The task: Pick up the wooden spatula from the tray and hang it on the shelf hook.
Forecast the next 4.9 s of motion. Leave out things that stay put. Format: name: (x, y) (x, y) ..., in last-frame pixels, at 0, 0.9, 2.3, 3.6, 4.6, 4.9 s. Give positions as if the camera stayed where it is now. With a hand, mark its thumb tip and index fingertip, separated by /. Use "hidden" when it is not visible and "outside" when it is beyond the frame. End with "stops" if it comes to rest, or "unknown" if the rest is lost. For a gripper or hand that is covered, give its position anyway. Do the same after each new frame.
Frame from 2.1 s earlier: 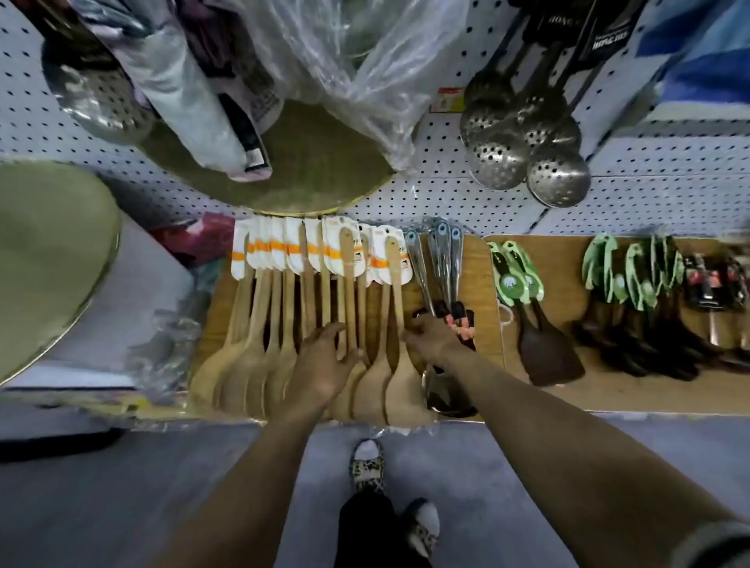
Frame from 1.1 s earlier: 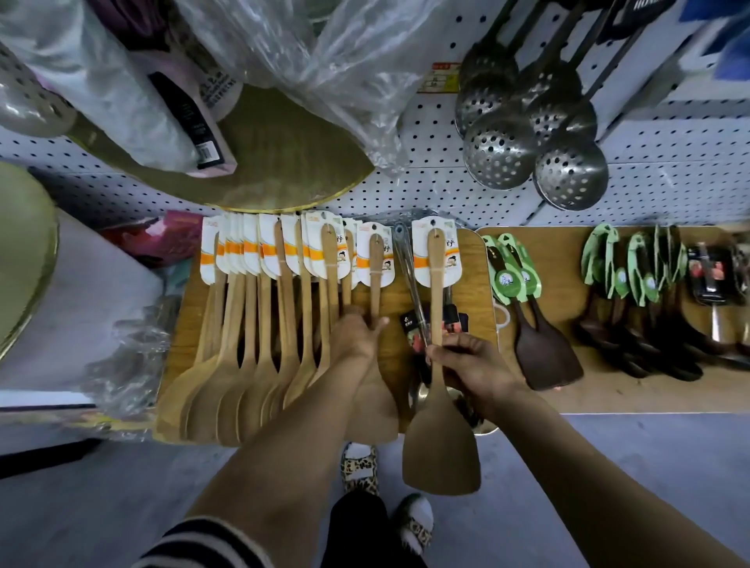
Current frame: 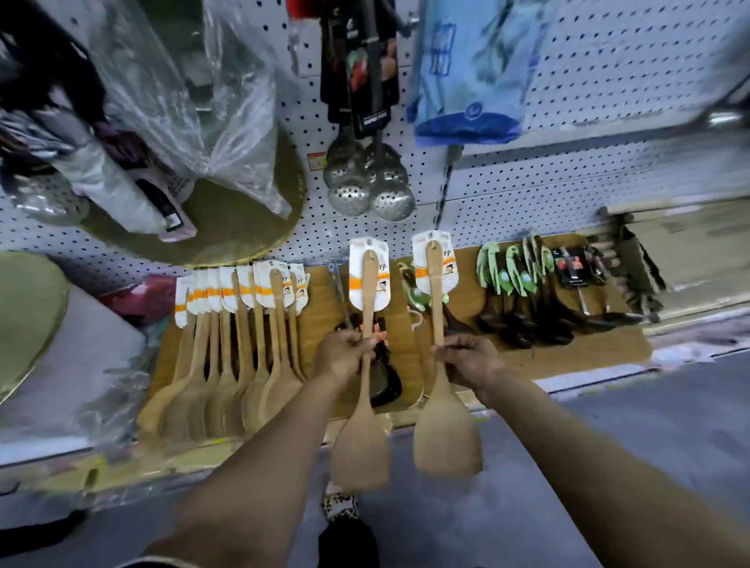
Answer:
wooden spatula with white-orange card: (439, 355) outside outside outside outside outside
brown wooden spatula with white-orange card: (366, 364) outside outside outside outside outside
left hand: (374, 342)/(370, 351) outside outside outside outside outside
right hand: (430, 355)/(441, 351) outside outside outside outside outside

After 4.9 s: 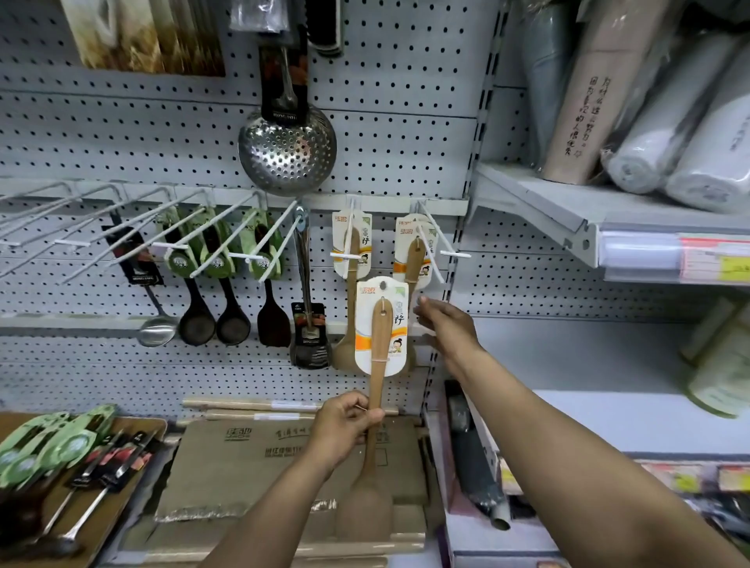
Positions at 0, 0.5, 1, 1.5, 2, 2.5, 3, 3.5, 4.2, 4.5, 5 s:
brown wooden spatula with white-orange card: (375, 406) (408, 423) (425, 408) (415, 362) (409, 329) (411, 318) (408, 309) (406, 312) (406, 312) hidden hidden
left hand: (382, 414)/(374, 418) (417, 442)/(407, 445) (433, 421)/(425, 426) (422, 372)/(414, 377) (415, 340)/(408, 342) (416, 332)/(405, 334) (409, 336)/(398, 319) (311, 446)/(291, 379) unknown
right hand: (420, 298)/(416, 303) (447, 309)/(450, 307) (457, 285)/(463, 286) (443, 260)/(445, 257) (433, 234)/(431, 240) (435, 234)/(435, 238) (440, 276)/(446, 271) (400, 384)/(391, 329) outside unknown

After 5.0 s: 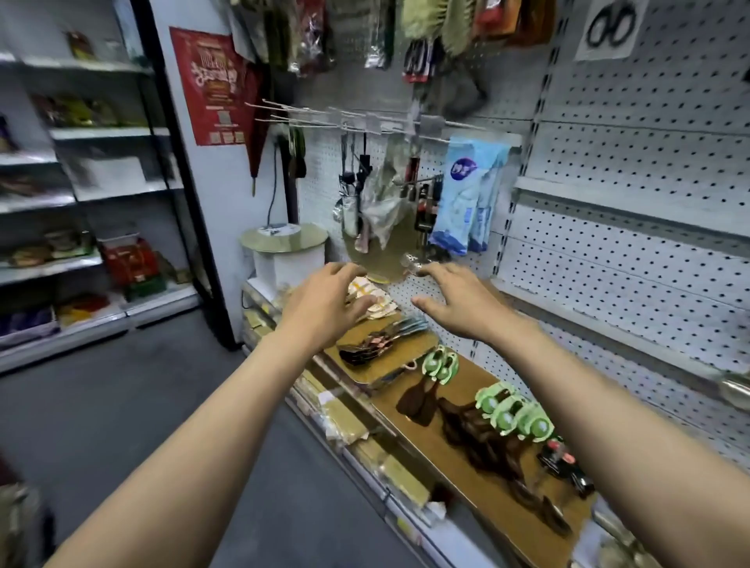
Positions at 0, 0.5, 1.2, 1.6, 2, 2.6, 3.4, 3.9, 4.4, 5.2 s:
light wooden spatula with white-orange card: hidden (349, 317) (349, 317) (351, 318) (358, 317) (359, 319) (452, 403) outside outside hidden
pale wooden spatula with white-orange card: hidden hidden (349, 324) (349, 324) (352, 327) (349, 332) (439, 391) (730, 543) outside outside
left hand: (377, 296)/(368, 271) (330, 260)/(326, 251) (330, 288)/(331, 291) (334, 295)/(336, 295) (355, 305)/(352, 305) (351, 309)/(349, 309) (426, 375)/(421, 368) (709, 537)/(695, 513) outside outside
right hand: (413, 299)/(419, 271) (363, 265)/(370, 259) (349, 303)/(353, 313) (351, 313)/(352, 316) (361, 310)/(362, 312) (361, 312)/(364, 314) (456, 397)/(463, 387) outside outside unknown

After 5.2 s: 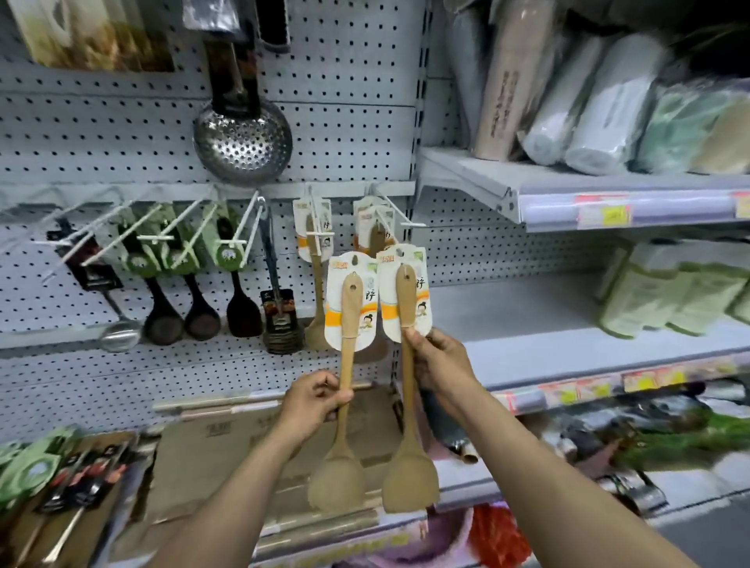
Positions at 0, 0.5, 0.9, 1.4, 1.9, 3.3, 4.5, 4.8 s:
light wooden spatula with white-orange card: (408, 377) (396, 324) (392, 309) (390, 285) (390, 285) hidden hidden hidden
pale wooden spatula with white-orange card: (346, 382) (345, 358) (344, 352) (360, 364) (392, 369) (379, 303) (368, 304) (368, 304)
left hand: (350, 396)/(341, 396) (351, 371)/(345, 371) (350, 361)/(344, 364) (371, 384)/(364, 385) (396, 386)/(387, 384) (384, 319)/(377, 320) (113, 474)/(85, 404) outside
right hand: (406, 331)/(400, 330) (392, 291)/(390, 291) (390, 285)/(385, 285) (403, 273)/(396, 278) (416, 264)/(419, 266) (396, 229)/(393, 233) (204, 419)/(199, 355) outside

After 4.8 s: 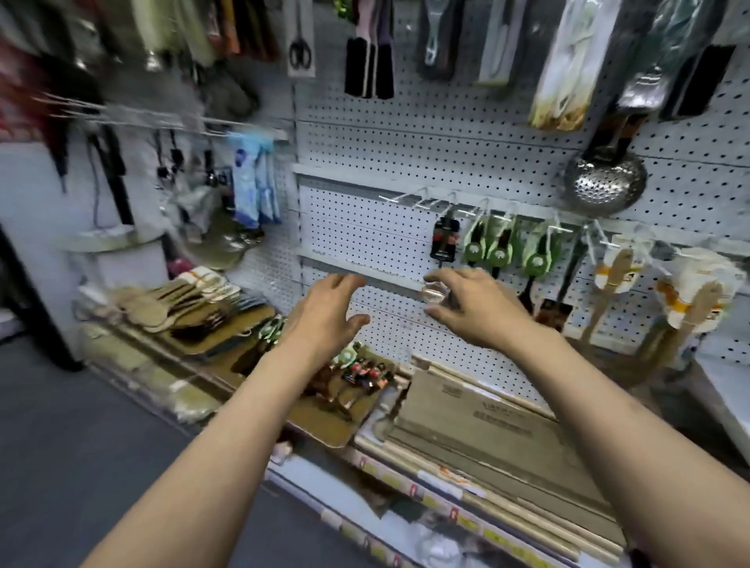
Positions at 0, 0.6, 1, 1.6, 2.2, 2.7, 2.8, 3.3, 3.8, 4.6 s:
light wooden spatula with white-orange card: hidden hidden (180, 299) (180, 299) (180, 299) (189, 302) (188, 303) (186, 300) (175, 292) (236, 361)
dark wooden spatula with white-orange card: hidden hidden hidden (175, 293) (175, 293) (181, 297) (184, 300) (184, 302) (164, 297) (227, 345)
left hand: (367, 318)/(362, 282) (106, 250)/(101, 227) (87, 217)/(86, 203) (138, 246)/(142, 239) (159, 281)/(164, 280) (183, 287)/(182, 288) (188, 290)/(187, 291) (188, 293)/(184, 295) (166, 292)/(161, 289) (222, 336)/(229, 340)
right hand: (422, 306)/(425, 274) (141, 248)/(148, 222) (117, 215)/(125, 198) (166, 250)/(178, 249) (181, 289)/(188, 297) (191, 294)/(192, 297) (193, 294)/(193, 296) (192, 291)/(191, 291) (179, 284)/(177, 285) (247, 347)/(249, 347)

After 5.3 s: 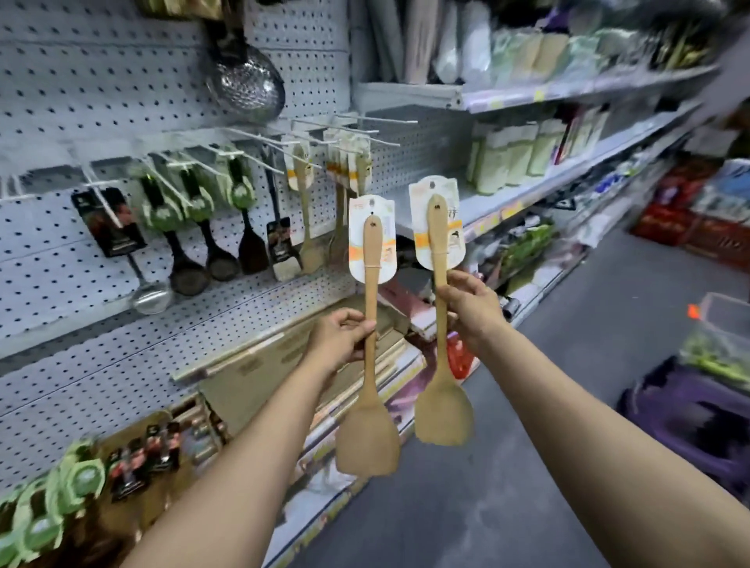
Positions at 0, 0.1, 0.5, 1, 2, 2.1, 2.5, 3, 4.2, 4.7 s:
light wooden spatula with white-orange card: (442, 312) (454, 288) (441, 240) (426, 223) (406, 217) (399, 217) (380, 211) (392, 187) hidden hidden
dark wooden spatula with white-orange card: (370, 335) (384, 309) (398, 267) (390, 251) (363, 244) (362, 243) (363, 243) (380, 242) (392, 215) (375, 203)
left hand: (373, 326)/(367, 321) (387, 303)/(383, 299) (402, 263)/(399, 262) (397, 249)/(395, 249) (370, 242)/(368, 243) (369, 242)/(366, 244) (371, 242)/(368, 244) (391, 246)/(388, 247) (393, 222)/(391, 224) (377, 217)/(374, 218)
right hand: (439, 289)/(439, 277) (452, 263)/(449, 258) (432, 213)/(432, 221) (416, 203)/(417, 209) (406, 203)/(398, 211) (396, 202)/(391, 208) (378, 195)/(373, 203) (393, 170)/(388, 176) (382, 146)/(383, 152) (371, 147)/(370, 147)

